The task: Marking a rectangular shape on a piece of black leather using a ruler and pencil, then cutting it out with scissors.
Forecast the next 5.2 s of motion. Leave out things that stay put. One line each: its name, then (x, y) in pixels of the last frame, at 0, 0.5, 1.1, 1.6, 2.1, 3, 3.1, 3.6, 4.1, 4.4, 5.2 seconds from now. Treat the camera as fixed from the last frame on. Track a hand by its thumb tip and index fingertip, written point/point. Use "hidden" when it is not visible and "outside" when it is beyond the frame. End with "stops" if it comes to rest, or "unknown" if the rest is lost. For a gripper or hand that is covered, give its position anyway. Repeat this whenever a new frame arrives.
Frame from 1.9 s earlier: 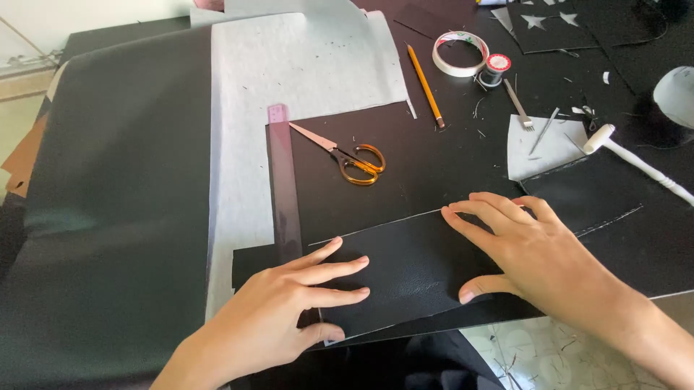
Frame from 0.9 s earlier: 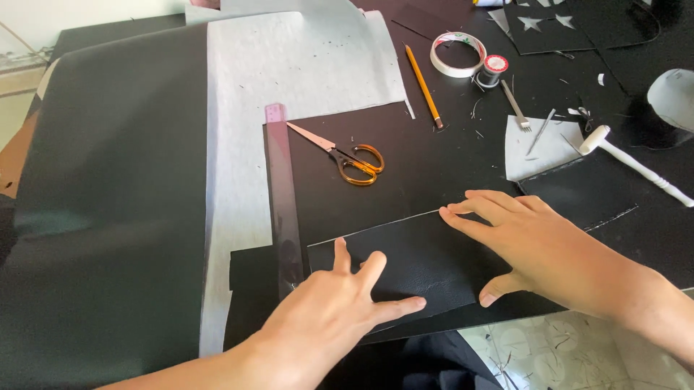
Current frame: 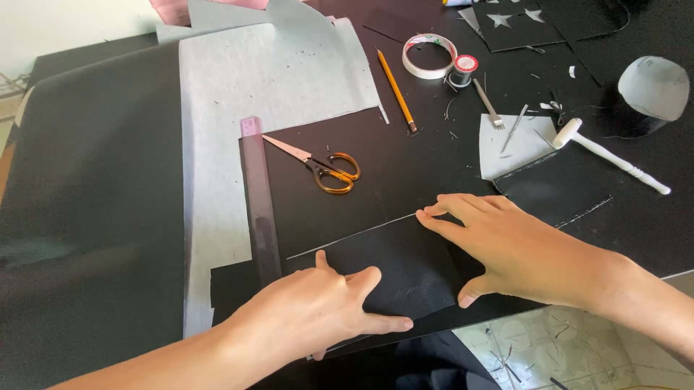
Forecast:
leather rectangle, black with pale gray backing: (385, 277) (382, 279) (382, 276) (377, 279) (383, 283) (384, 279) (384, 279) (383, 279) (383, 281) (378, 271) (354, 253)
left hand: (317, 328)/(412, 321) (316, 323)/(395, 320) (387, 353)/(347, 346) (432, 272)/(422, 219) (402, 295)/(395, 243) (388, 301)/(374, 250) (386, 301)/(373, 249) (388, 301)/(374, 249) (385, 301)/(375, 248) (387, 292)/(381, 234) (331, 252)/(367, 204)
right hand: (462, 306)/(422, 219) (462, 305)/(422, 218) (468, 306)/(423, 218) (474, 304)/(432, 222) (473, 311)/(431, 221) (414, 264)/(403, 206) (394, 253)/(383, 213) (396, 248)/(390, 225) (396, 227)/(409, 232) (412, 228)/(424, 236) (402, 282)/(404, 267)

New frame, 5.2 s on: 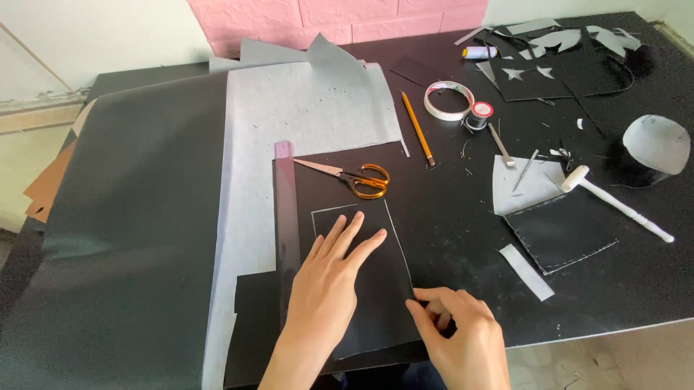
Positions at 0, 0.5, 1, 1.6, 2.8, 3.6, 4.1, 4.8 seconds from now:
left hand: (345, 273)/(383, 231) (396, 262)/(385, 227) (393, 265)/(384, 222) (369, 248)/(353, 208) (385, 276)/(361, 232) (387, 272)/(360, 225) (386, 270)/(361, 224) (386, 293)/(390, 261)
right hand: (411, 308)/(414, 294) (422, 333)/(417, 309) (404, 285)/(392, 251) (404, 287)/(389, 252) (403, 274)/(395, 264) (399, 316)/(390, 270) (412, 331)/(398, 282) (412, 328)/(399, 281)

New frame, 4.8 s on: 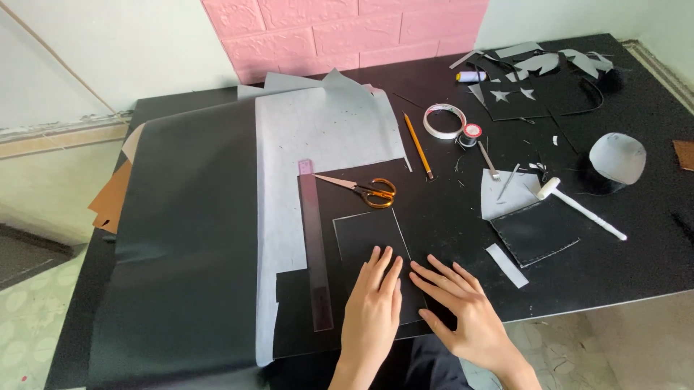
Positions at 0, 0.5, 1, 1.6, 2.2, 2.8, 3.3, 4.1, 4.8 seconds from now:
leather rectangle, black with pale gray backing: (377, 268) (378, 268) (379, 266) (375, 268) (376, 269) (375, 271) (357, 255) (383, 269) (379, 273)
right hand: (419, 310)/(408, 274) (420, 308)/(409, 272) (420, 309)/(409, 272) (419, 308)/(408, 272) (400, 281)/(402, 247) (404, 272)/(406, 247) (382, 294)/(377, 270) (406, 267)/(410, 238) (401, 271)/(408, 238)

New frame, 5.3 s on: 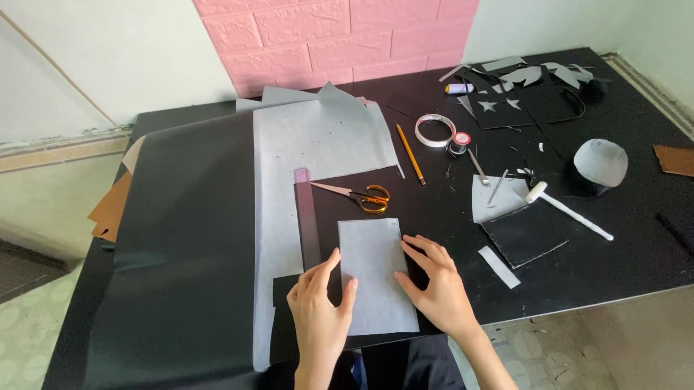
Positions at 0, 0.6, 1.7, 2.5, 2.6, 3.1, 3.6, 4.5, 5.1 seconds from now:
leather rectangle, black with pale gray backing: (376, 275) (377, 274) (376, 276) (375, 274) (375, 274) (374, 274) (373, 275) (374, 274) (397, 255)
left hand: (353, 280)/(339, 253) (357, 288)/(340, 254) (357, 289)/(341, 255) (331, 284)/(326, 260) (332, 286)/(327, 261) (345, 296)/(340, 269) (342, 295)/(341, 269) (344, 294)/(342, 268) (341, 293)/(350, 269)
right hand: (396, 274)/(401, 242) (396, 273)/(402, 242) (393, 281)/(399, 244) (377, 305)/(384, 258) (376, 308)/(382, 258) (371, 321)/(376, 264) (371, 321)/(374, 265) (370, 320)/(375, 264) (398, 285)/(402, 246)

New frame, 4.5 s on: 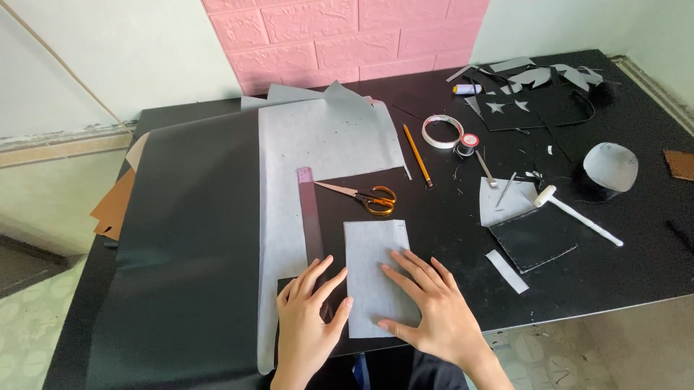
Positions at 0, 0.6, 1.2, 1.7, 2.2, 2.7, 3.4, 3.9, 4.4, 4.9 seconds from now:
leather rectangle, black with pale gray backing: (382, 277) (405, 258) (449, 220) stops
translucent pink ruler: (312, 246) (312, 246) (312, 246) (312, 275) (334, 270) (336, 271) stops
left hand: (350, 297)/(348, 270) (347, 296)/(356, 271) (334, 317)/(333, 288) (319, 370)/(324, 341) (346, 354)/(344, 319) (345, 301)/(341, 263) (347, 303)/(338, 262) (353, 308)/(338, 263) (352, 308)/(339, 263) (340, 289)/(339, 261)
right hand: (376, 323)/(382, 266) (405, 288)/(410, 249) (414, 282)/(400, 254) (375, 306)/(365, 267) (375, 306)/(366, 267) (375, 307)/(367, 268) (358, 282)/(345, 258) (358, 274)/(343, 251) stops

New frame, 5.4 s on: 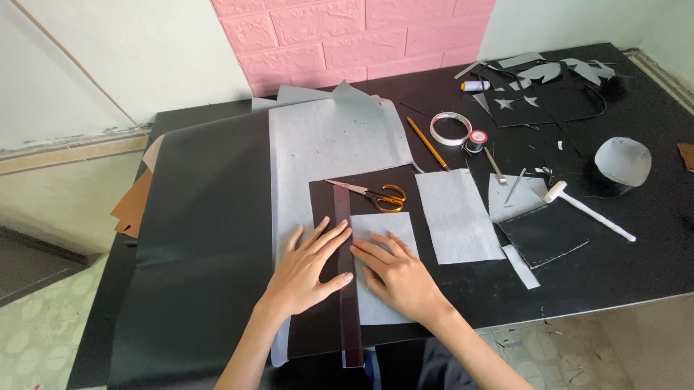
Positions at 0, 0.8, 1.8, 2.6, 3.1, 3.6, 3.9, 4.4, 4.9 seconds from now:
leather rectangle, black with pale gray backing: (387, 268) (386, 266) (386, 269) (384, 268) (385, 269) (386, 268) (385, 278) (386, 283) (386, 286)
translucent pink ruler: (347, 270) (345, 268) (345, 269) (344, 268) (344, 269) (345, 268) (343, 261) (336, 259) (335, 261)
left hand: (353, 274)/(351, 230) (353, 278)/(350, 232) (352, 275)/(349, 229) (352, 274)/(349, 229) (351, 275)/(349, 229) (351, 273)/(347, 228) (349, 266)/(346, 227) (340, 261)/(343, 227) (338, 260)/(340, 231)
right hand: (365, 271)/(351, 248) (364, 268)/(353, 253) (356, 294)/(351, 250) (360, 283)/(358, 249) (360, 284)/(358, 249) (360, 285)/(357, 249) (360, 297)/(353, 259) (362, 304)/(356, 264) (362, 304)/(356, 266)

